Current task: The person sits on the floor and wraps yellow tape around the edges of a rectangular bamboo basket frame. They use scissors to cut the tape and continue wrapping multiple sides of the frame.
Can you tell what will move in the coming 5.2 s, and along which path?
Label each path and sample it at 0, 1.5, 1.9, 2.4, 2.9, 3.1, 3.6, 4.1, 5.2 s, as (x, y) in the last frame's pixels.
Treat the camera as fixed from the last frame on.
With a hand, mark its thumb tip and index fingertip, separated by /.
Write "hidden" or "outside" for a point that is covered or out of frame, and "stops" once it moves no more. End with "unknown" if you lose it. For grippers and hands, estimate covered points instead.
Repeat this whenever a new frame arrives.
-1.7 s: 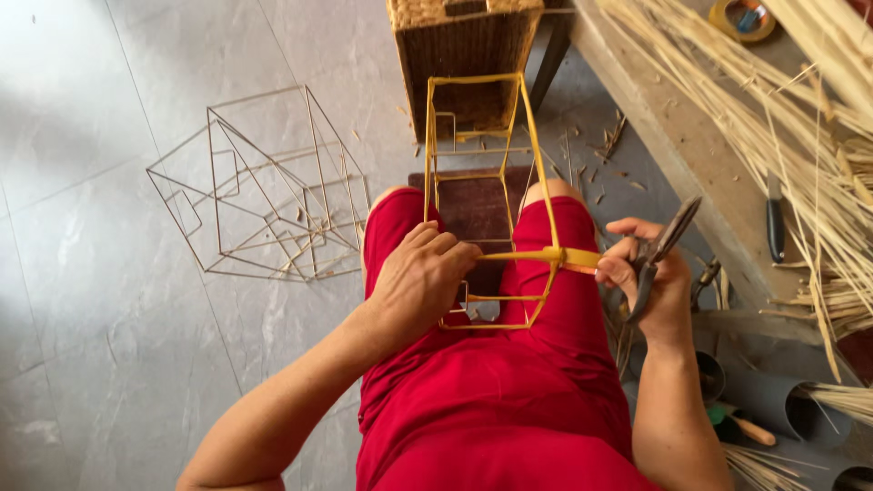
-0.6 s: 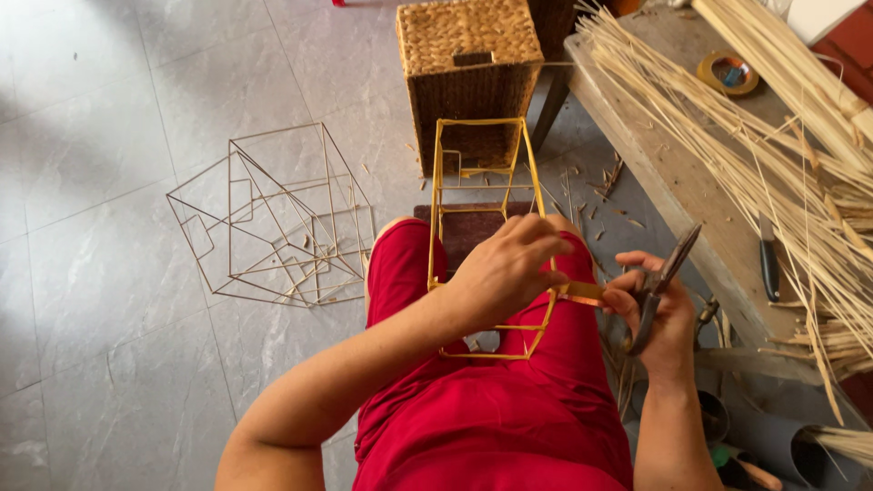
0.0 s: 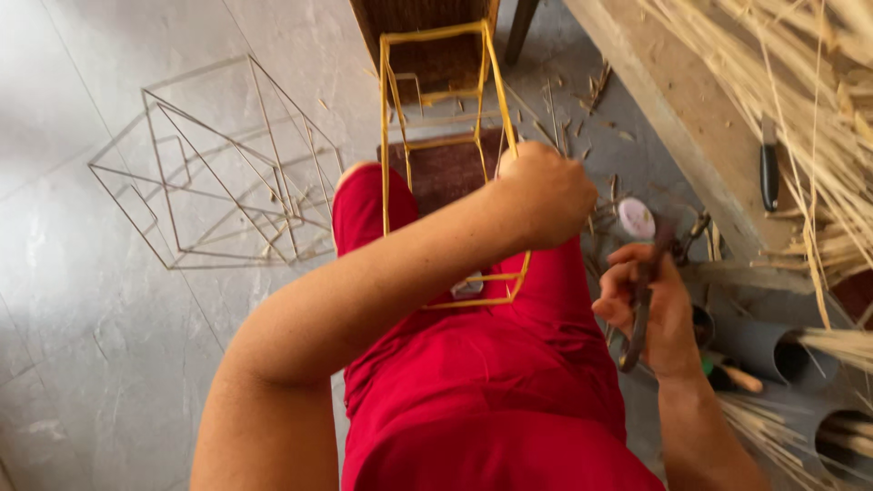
yellow-taped rectangular basket frame: (450, 161) (468, 193) (461, 179) (491, 158) (485, 131) (468, 115) (450, 99) (492, 132) (492, 177)
thin roll of yellow tape: hidden hidden (288, 127) (342, 195) (362, 195) (344, 167) (367, 136) (424, 136) (503, 269)
large dark metal scissors: (647, 289) (638, 249) (577, 208) (587, 100) (571, 92) (574, 96) (540, 196) (574, 198) (592, 246)
right hand: (594, 305)/(616, 260) (581, 242)/(601, 246) (534, 216)/(535, 203) (561, 112)/(554, 95) (538, 126)/(530, 79) (532, 148)/(523, 89) (509, 206)/(505, 178) (544, 210)/(544, 181) (551, 278)/(535, 230)

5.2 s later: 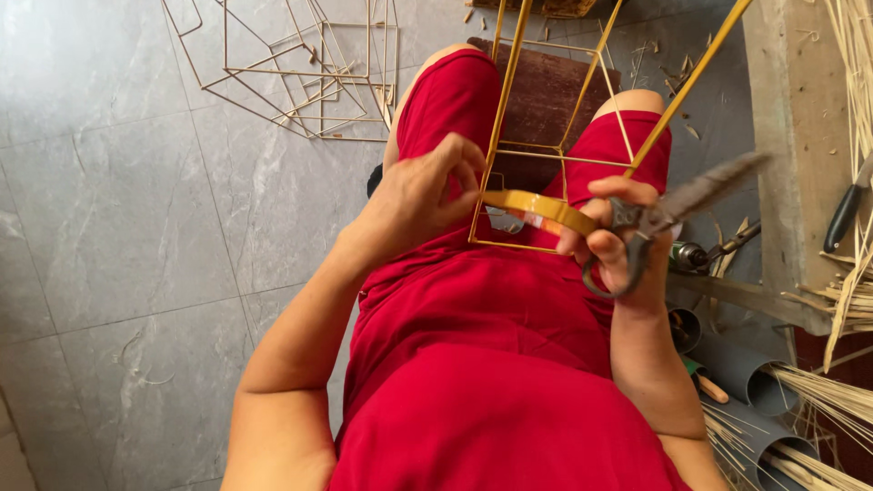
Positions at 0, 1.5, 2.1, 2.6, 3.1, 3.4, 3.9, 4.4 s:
yellow-taped rectangular basket frame: (573, 109) (541, 124) (546, 111) (574, 74) (575, 71) (544, 74) (523, 135) (603, 87)
thin roll of yellow tape: (546, 214) (638, 186) (612, 165) (610, 153) (616, 152) (611, 161) (534, 178) (528, 111)
large dark metal scissors: (655, 221) (678, 204) (661, 185) (660, 172) (656, 166) (669, 154) (581, 117) (561, 99)
left hand: (479, 191)/(479, 162) (465, 144)/(446, 133) (507, 169)/(543, 138) (546, 150)/(560, 133) (592, 151)/(586, 139) (579, 166)/(576, 154) (516, 161)/(481, 177) (496, 100)/(509, 96)
right hand: (597, 239)/(595, 185) (625, 206)/(671, 172) (615, 179)/(650, 151) (617, 164)/(643, 139) (616, 162)/(636, 136) (617, 161)/(637, 123) (550, 153)/(538, 106) (519, 125)/(561, 64)

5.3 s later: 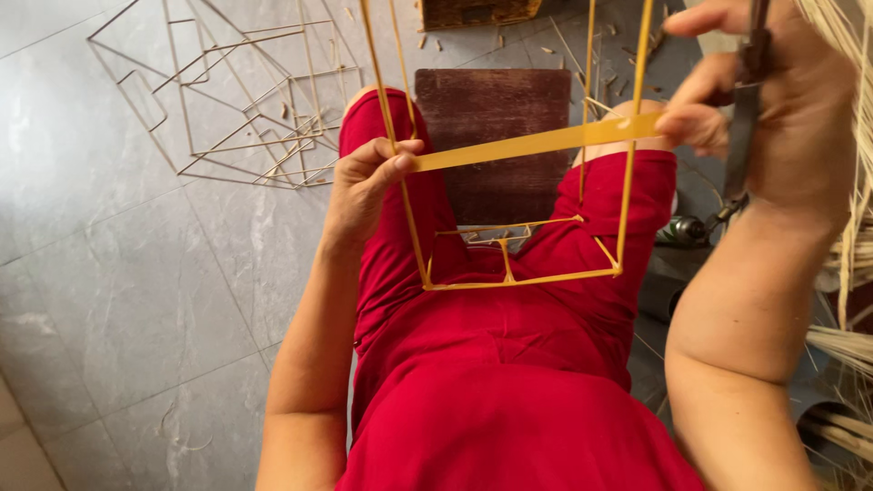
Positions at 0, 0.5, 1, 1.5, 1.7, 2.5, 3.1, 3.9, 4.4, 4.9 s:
yellow-taped rectangular basket frame: (507, 136) (495, 142) (498, 140) (501, 139) (495, 138) (487, 137) (485, 128) (549, 145) (552, 117) (530, 154)
thin roll of yellow tape: (641, 128) (660, 130) (642, 140) (629, 146) (638, 140) (598, 155) (604, 157) (629, 246) (524, 150) (537, 186)
large dark metal scissors: (747, 89) (743, 98) (747, 125) (736, 137) (747, 116) (705, 147) (697, 145) (690, 150) (577, 119) (629, 126)
left hand: (404, 159)/(404, 166) (394, 160)/(399, 165) (399, 164)/(380, 152) (418, 162)/(408, 159) (415, 164)/(406, 161) (429, 147)/(424, 113) (575, 148)/(584, 130) (614, 232)/(559, 225) (499, 132)/(502, 131) (467, 183)/(467, 178)
right hand: (686, 110)/(698, 31) (667, 129)/(723, 78) (670, 125)/(712, 106) (665, 129)/(700, 121) (671, 114)/(709, 101) (664, 132)/(674, 123) (654, 134)/(665, 124) (645, 190)/(644, 137) (531, 140)/(565, 102) (570, 164)/(597, 121)

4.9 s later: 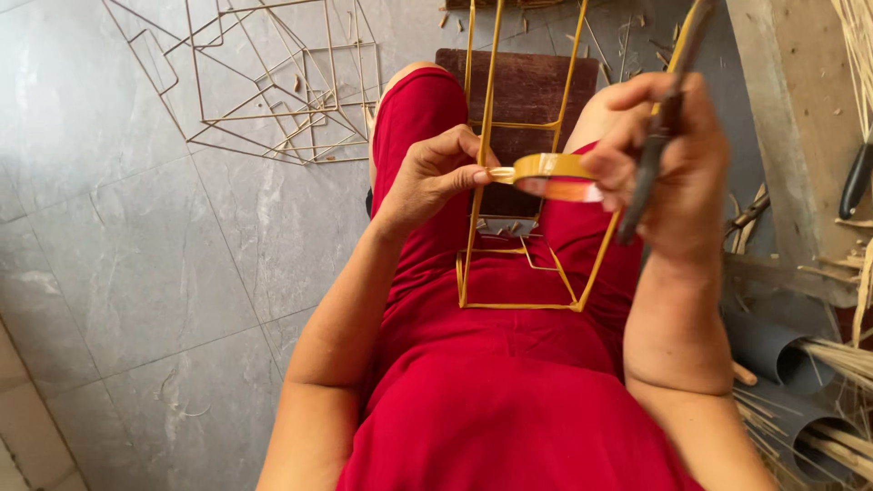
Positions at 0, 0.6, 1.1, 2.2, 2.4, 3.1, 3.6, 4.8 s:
yellow-taped rectangular basket frame: (552, 143) (532, 157) (533, 154) (525, 116) (525, 115) (517, 122) (513, 116) (493, 125)
thin roll of yellow tape: (559, 177) (667, 186) (626, 184) (589, 172) (589, 168) (584, 173) (565, 178) (622, 153)
large dark metal scissors: (666, 120) (779, 187) (716, 187) (641, 191) (641, 189) (637, 188) (638, 190) (588, 261)
left hand: (484, 170)/(485, 165) (471, 164)/(458, 172) (476, 175)/(473, 159) (475, 160)/(477, 105) (493, 165)/(517, 103) (562, 157)/(572, 144) (566, 130)/(564, 116) (563, 140)/(595, 138)
right hand: (597, 156)/(630, 112) (687, 187)/(755, 161) (647, 183)/(686, 168) (598, 179)/(615, 165) (594, 179)/(612, 166) (596, 180)/(611, 167) (594, 182)/(601, 170) (559, 284)/(570, 259)

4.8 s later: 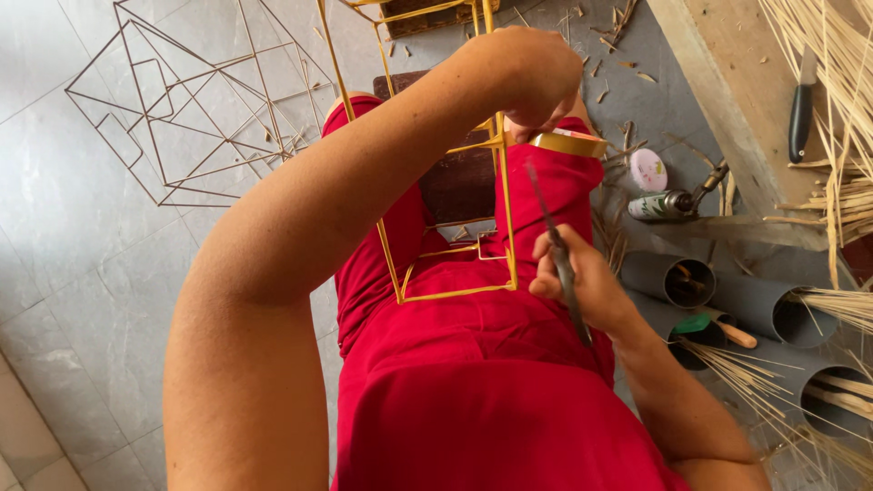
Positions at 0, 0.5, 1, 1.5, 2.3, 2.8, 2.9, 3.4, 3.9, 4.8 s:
yellow-taped rectangular basket frame: (436, 143) (436, 143) (436, 143) (450, 112) (472, 82) (474, 78) (480, 78) (478, 72) (495, 84) (473, 82)
thin roll of yellow tape: (569, 142) (569, 138) outside outside (369, 158) (381, 173) (373, 176) (355, 187) (359, 185) (357, 197)
large dark metal scissors: (558, 252) (536, 207) (576, 174) (556, 107) (552, 135) (557, 130) (572, 122) (566, 110) (556, 176) (541, 181)
left hand: (510, 141)/(540, 133) (511, 126)/(539, 129) (582, 50)/(592, 37) outside (391, 192)/(387, 185) (399, 209)/(394, 200) (394, 212)/(389, 203) (380, 223)/(375, 213) (382, 221)/(376, 213) (375, 232)/(370, 223)
right hand: (533, 280)/(542, 253) (513, 232)/(515, 220) (540, 184)/(552, 184) (522, 109)/(542, 104) (525, 145)/(538, 96) (530, 134)/(543, 88) (541, 130)/(553, 88) (535, 121)/(548, 81) (527, 184)/(534, 155) (512, 182)/(520, 161)

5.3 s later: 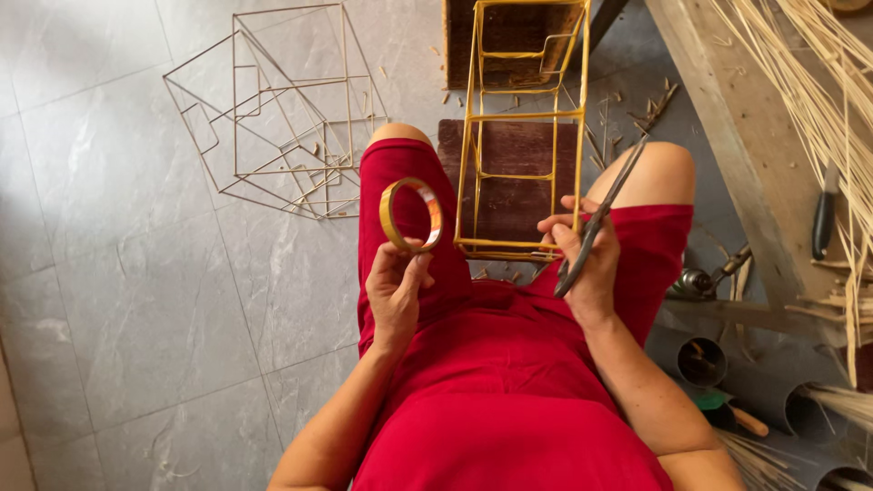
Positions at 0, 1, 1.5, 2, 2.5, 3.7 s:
yellow-taped rectangular basket frame: (522, 125) (385, 17) (375, 39) (374, 29) (373, 19) (373, 19)
thin roll of yellow tape: (411, 215) (339, 93) (366, 120) (382, 128) (390, 123) (432, 50)
large dark metal scissors: (596, 222) (503, 27) (455, 39) (444, 70) (433, 98) (567, 121)
left hand: (422, 255)/(417, 244) (373, 109)/(366, 111) (391, 140)/(387, 139) (405, 149)/(402, 147) (410, 144)/(407, 141) (450, 70)/(449, 57)
right hand: (559, 228)/(569, 200) (472, 9)/(471, 2) (412, 5)/(422, 24) unknown

